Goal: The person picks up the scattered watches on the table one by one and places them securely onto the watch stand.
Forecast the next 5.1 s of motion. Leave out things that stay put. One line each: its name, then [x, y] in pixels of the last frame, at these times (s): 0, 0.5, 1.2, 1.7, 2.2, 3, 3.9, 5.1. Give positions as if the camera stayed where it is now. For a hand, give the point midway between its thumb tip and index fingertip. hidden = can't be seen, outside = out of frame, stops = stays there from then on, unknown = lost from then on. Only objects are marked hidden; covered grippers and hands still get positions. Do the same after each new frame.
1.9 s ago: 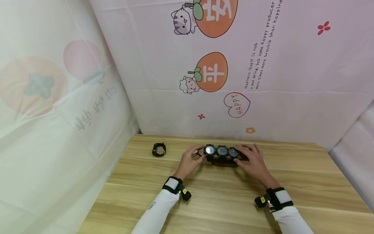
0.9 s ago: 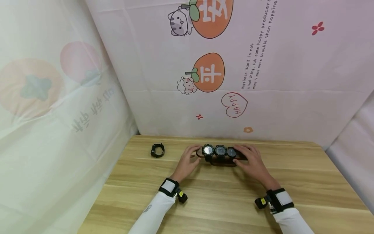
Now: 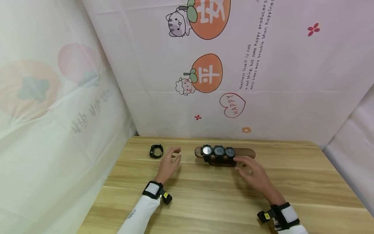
black digital wristwatch: [156, 151] [156, 151] [156, 151] [156, 151] [157, 151] [162, 156] [174, 161] [193, 169]
left hand: [184, 152] [173, 151] [159, 149] [156, 149] [154, 152] [161, 156] [173, 159] [190, 165]
right hand: [239, 165] [234, 172] [234, 174] [235, 174] [235, 176] [235, 176] [234, 176] [231, 176]

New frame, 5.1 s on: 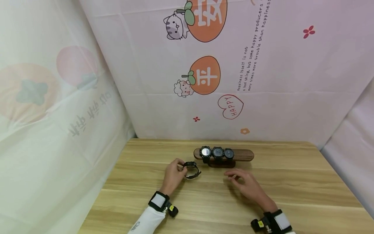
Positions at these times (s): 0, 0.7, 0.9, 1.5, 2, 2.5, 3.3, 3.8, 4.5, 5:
black digital wristwatch: [192, 170] [202, 173] [204, 174] [209, 175] [211, 175] [211, 174] [213, 173] [215, 173] stops
left hand: [189, 166] [199, 169] [202, 169] [206, 170] [209, 170] [210, 170] [213, 170] [212, 170] [214, 173] [216, 174]
right hand: [230, 177] [227, 175] [225, 175] [220, 173] [220, 173] stops

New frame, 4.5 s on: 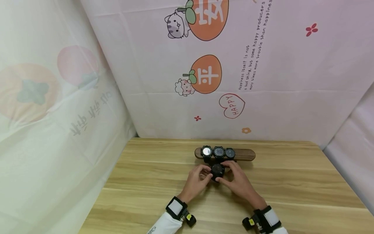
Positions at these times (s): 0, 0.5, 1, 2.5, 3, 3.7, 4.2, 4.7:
black digital wristwatch: [217, 172] [218, 172] [218, 172] [218, 175] [218, 175] [221, 174] [228, 174] [235, 173]
left hand: [215, 173] [217, 174] [220, 172] [205, 157] [203, 153] stops
right hand: [223, 171] [224, 171] [223, 172] [222, 174] [222, 174] [226, 174] [232, 173] [239, 173]

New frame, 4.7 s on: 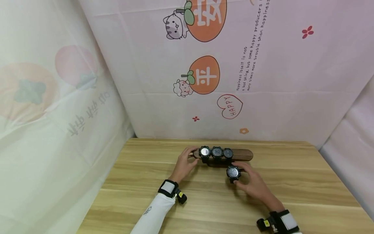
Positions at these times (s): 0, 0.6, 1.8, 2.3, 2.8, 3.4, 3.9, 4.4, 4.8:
black digital wristwatch: [233, 173] [241, 172] [253, 170] [255, 168] [256, 164] [256, 160] [254, 157] stops
right hand: [237, 173] [244, 172] [257, 170] [259, 168] [261, 165] [260, 160] [259, 157] stops

